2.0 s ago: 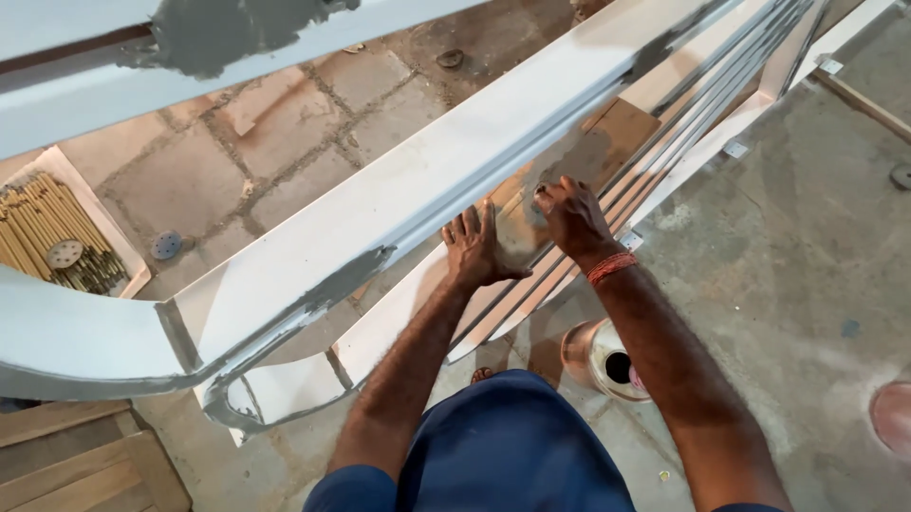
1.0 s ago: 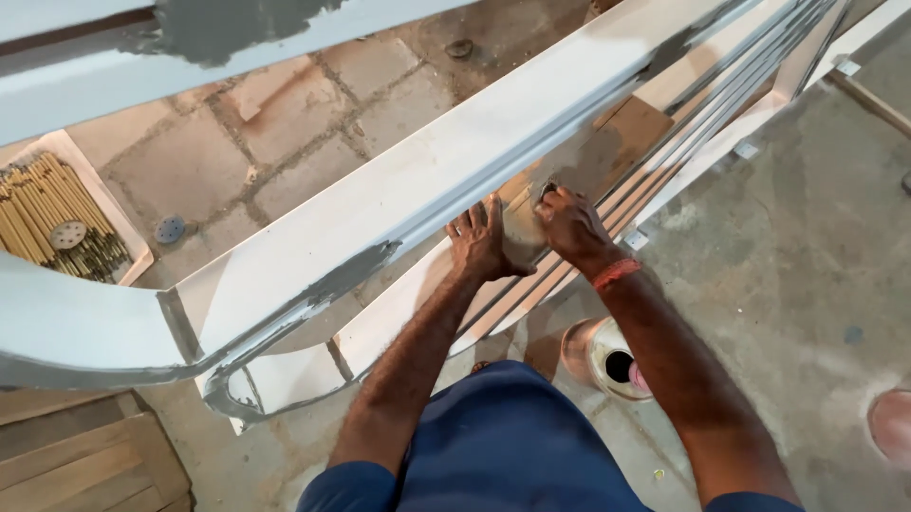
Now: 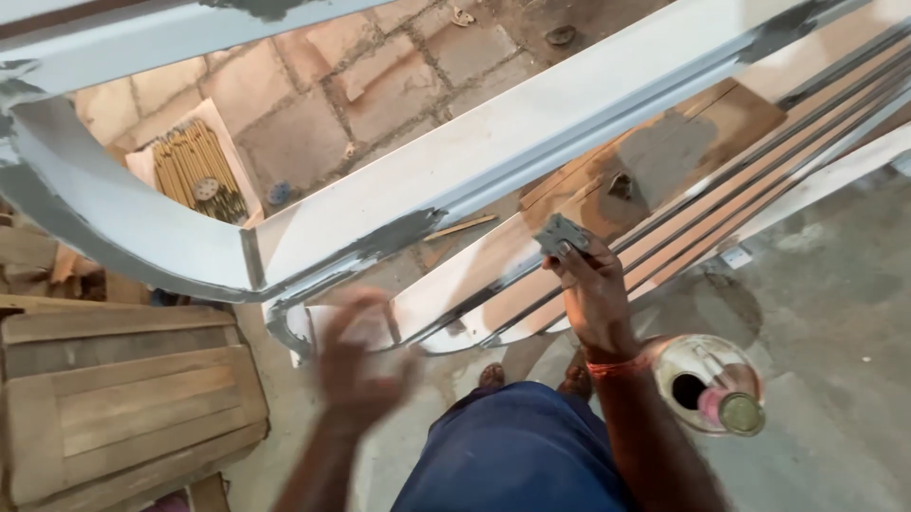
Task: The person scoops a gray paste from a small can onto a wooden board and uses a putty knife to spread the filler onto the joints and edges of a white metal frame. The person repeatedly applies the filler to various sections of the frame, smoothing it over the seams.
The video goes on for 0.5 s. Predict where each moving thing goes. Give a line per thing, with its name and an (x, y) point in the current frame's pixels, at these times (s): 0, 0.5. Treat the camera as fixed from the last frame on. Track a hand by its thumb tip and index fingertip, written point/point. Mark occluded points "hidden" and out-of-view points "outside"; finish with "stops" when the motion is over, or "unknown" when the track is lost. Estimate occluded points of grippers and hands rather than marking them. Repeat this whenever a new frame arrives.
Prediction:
small flat metal putty knife: (561, 236) (479, 189)
left hand: (414, 342)/(370, 306) (27, 163)/outside
right hand: (566, 247)/(562, 231) (485, 204)/(479, 198)

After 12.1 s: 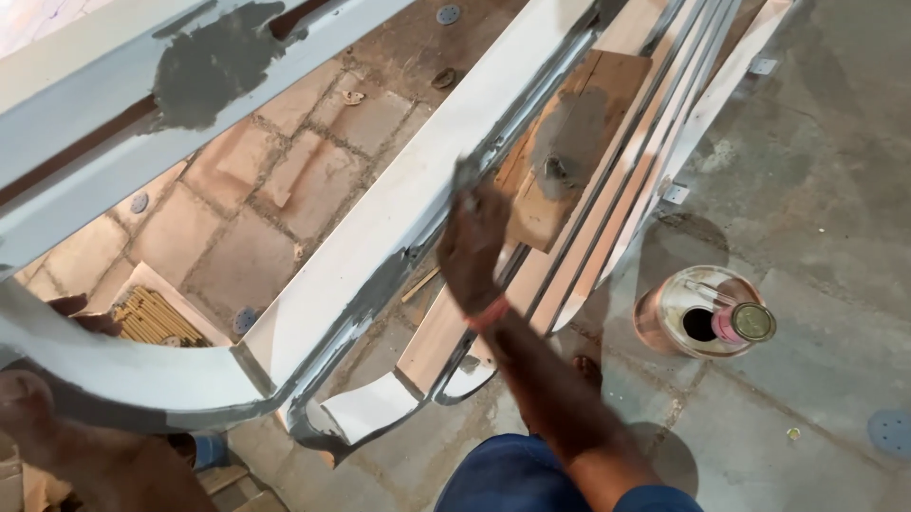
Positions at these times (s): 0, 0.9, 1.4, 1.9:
small flat metal putty knife: (468, 174) (399, 260) (404, 255) (405, 251)
right hand: (456, 204)/(452, 190) (420, 265)/(409, 251) (401, 269)/(400, 253) (414, 262)/(409, 239)

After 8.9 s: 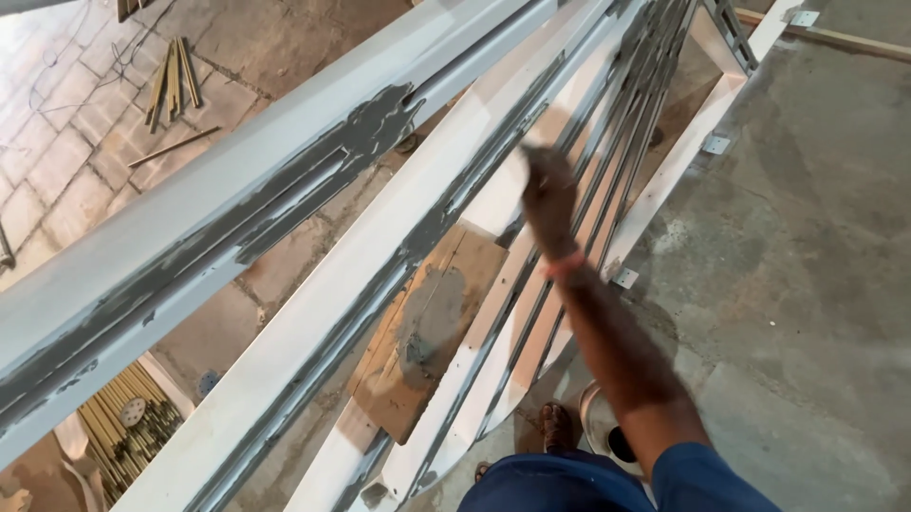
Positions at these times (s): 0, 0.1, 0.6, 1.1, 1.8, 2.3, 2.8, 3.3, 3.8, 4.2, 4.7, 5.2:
small flat metal putty knife: (525, 149) (563, 107) (457, 229) (427, 320) (410, 334) (416, 329) (453, 373) (527, 393) (526, 389) (599, 247) (583, 118) (556, 132)
right hand: (532, 156)/(524, 146) (563, 118)/(556, 110) (465, 234)/(463, 225) (435, 325)/(430, 314) (418, 340)/(412, 338) (429, 348)/(426, 348) (456, 379)/(450, 375) (523, 403)/(521, 386) (533, 394)/(525, 387) (602, 249)/(596, 234) (581, 123)/(578, 113) (560, 138)/(557, 129)

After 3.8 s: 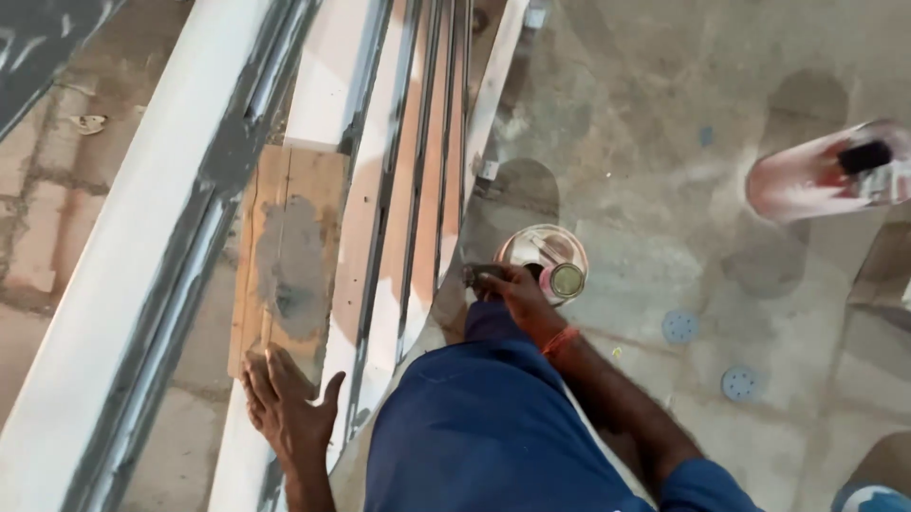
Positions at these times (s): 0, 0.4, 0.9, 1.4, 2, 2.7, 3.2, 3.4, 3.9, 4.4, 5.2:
small flat metal putty knife: (477, 276) (521, 118) outside outside outside outside outside (452, 18) outside outside outside
left hand: (345, 378)/(269, 353) (377, 330)/(321, 307) (238, 280)/(173, 277) (222, 280)/(183, 290) (214, 241)/(171, 255) (212, 299)/(169, 311) (213, 314)/(165, 327) (207, 317)/(163, 332) (211, 347)/(168, 357) (201, 369)/(163, 379) (191, 382)/(148, 393)
right hand: (485, 278)/(476, 276) (525, 118)/(515, 106) outside outside (445, 3)/outside outside outside (461, 9)/(455, 1) outside outside outside

